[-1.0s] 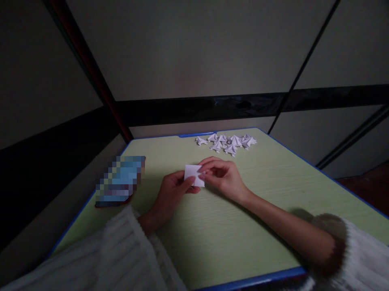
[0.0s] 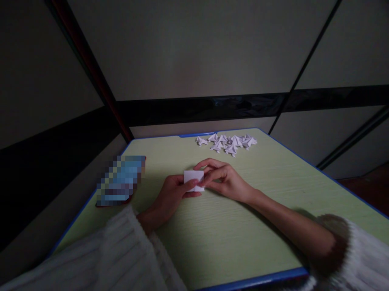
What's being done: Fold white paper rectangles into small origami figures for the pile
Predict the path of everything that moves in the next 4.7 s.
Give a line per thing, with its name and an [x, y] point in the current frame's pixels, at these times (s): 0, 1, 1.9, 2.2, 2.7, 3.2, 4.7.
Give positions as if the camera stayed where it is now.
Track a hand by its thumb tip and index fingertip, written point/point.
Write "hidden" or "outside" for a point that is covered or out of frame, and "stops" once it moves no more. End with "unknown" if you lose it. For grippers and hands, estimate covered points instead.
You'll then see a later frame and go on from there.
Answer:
white folded paper: [194, 180] [189, 174] [190, 176] [190, 175] [188, 174] [188, 176] [193, 173]
left hand: [199, 181]/[201, 179] [196, 176]/[196, 173] [197, 178]/[198, 176] [198, 177]/[198, 176] [195, 177]/[196, 177] [198, 178]/[196, 183] [194, 174]/[196, 176]
right hand: [201, 185]/[198, 191] [199, 182]/[199, 183] [196, 182]/[201, 180] [198, 180]/[201, 181] [194, 182]/[200, 184] [193, 186]/[203, 187] [195, 176]/[203, 183]

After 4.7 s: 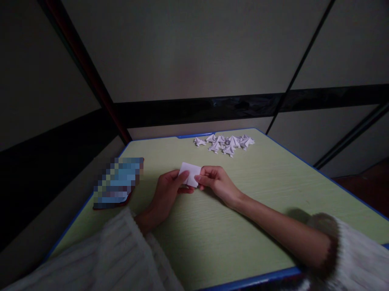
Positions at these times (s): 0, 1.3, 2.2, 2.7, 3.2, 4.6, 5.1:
white folded paper: [190, 175] [192, 187] [195, 188] [194, 190] [193, 190] [196, 190] [196, 192]
left hand: [192, 175]/[194, 177] [196, 182]/[196, 188] [198, 185]/[197, 191] [198, 186]/[196, 191] [198, 186]/[194, 192] [199, 191]/[198, 197] [198, 191]/[197, 198]
right hand: [192, 178]/[200, 184] [201, 185]/[198, 186] [196, 179]/[200, 180] [195, 179]/[200, 181] [195, 178]/[203, 187] [197, 188]/[197, 179] [197, 189]/[198, 184]

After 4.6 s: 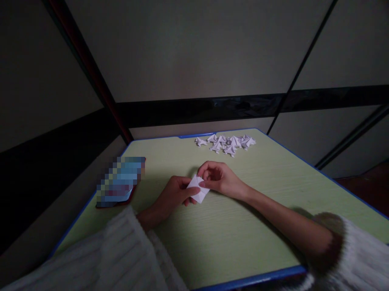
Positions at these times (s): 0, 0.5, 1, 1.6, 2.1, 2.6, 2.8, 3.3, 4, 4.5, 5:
white folded paper: [198, 188] [198, 191] [199, 191] [196, 189] [194, 184] [194, 188] [194, 186] [192, 183] [194, 188] [192, 179] [193, 185]
left hand: [201, 190]/[200, 195] [200, 190]/[199, 197] [201, 194]/[200, 197] [200, 186]/[197, 196] [198, 181]/[196, 192] [198, 185]/[197, 194] [199, 183]/[195, 192] [198, 180]/[197, 188] [201, 183]/[197, 192] [196, 178]/[196, 183] [198, 181]/[199, 184]
right hand: [199, 186]/[199, 178] [200, 188]/[200, 182] [207, 190]/[206, 192] [205, 184]/[203, 184] [200, 182]/[205, 182] [195, 182]/[201, 185] [195, 179]/[202, 184] [195, 178]/[204, 189] [198, 180]/[207, 191] [200, 183]/[201, 175] [202, 183]/[200, 183]

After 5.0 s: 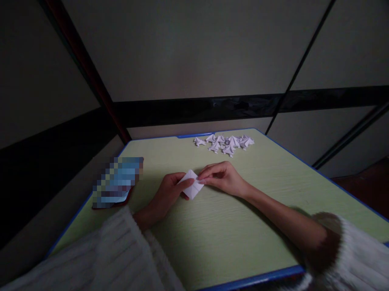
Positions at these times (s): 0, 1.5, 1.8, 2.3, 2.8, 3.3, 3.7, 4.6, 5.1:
white folded paper: [191, 184] [191, 185] [190, 186] [191, 186] [191, 185] [186, 177] stops
left hand: [196, 180]/[197, 184] [196, 182]/[193, 191] [194, 182]/[193, 190] [195, 183]/[192, 192] [198, 183]/[198, 188] [191, 173]/[192, 179] [194, 177]/[195, 177] stops
right hand: [200, 183]/[198, 182] [196, 180]/[197, 181] [196, 180]/[198, 181] [194, 183]/[202, 187] [198, 180]/[203, 186] [193, 181]/[199, 178] [196, 174]/[200, 174] [194, 179]/[194, 177] [196, 177]/[194, 175]

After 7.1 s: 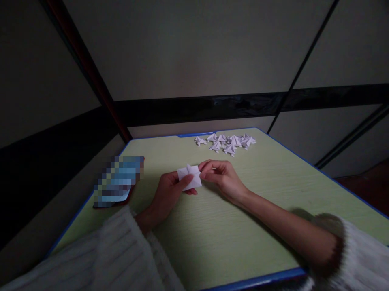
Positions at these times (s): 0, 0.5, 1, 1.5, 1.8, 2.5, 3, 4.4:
white folded paper: [190, 177] [191, 180] [192, 182] [192, 185] [193, 190] [198, 193] [194, 187] [194, 179]
left hand: [194, 176]/[195, 184] [196, 178]/[197, 185] [198, 182]/[199, 188] [198, 185]/[200, 186] [200, 190]/[201, 193] [206, 195]/[202, 200] [199, 186]/[201, 191] [196, 179]/[194, 185]
right hand: [201, 177]/[204, 178] [194, 179]/[201, 179] [199, 181]/[207, 184] [197, 184]/[205, 189] [198, 191]/[204, 193] [198, 183]/[205, 193] [199, 187]/[205, 200] [200, 183]/[202, 171]

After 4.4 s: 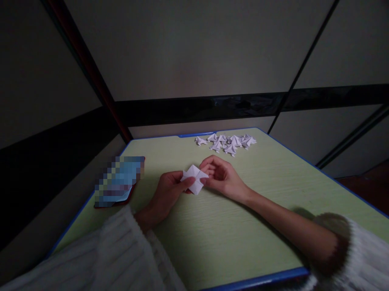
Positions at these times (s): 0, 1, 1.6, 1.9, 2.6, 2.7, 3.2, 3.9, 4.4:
white folded paper: [194, 179] [194, 184] [195, 187] [194, 186] [192, 185] [193, 186] [194, 186] [194, 186] [196, 193]
left hand: [196, 179]/[195, 185] [196, 182]/[193, 191] [197, 183]/[196, 191] [199, 184]/[197, 190] [196, 182]/[194, 190] [196, 182]/[194, 190] [198, 184]/[195, 191] [198, 184]/[196, 190] [203, 189]/[198, 195]
right hand: [200, 183]/[202, 171] [200, 179]/[200, 182] [197, 179]/[201, 182] [198, 179]/[201, 181] [198, 176]/[204, 179] [197, 178]/[203, 180] [197, 182]/[204, 187] [202, 174]/[205, 177] [194, 187]/[208, 194]

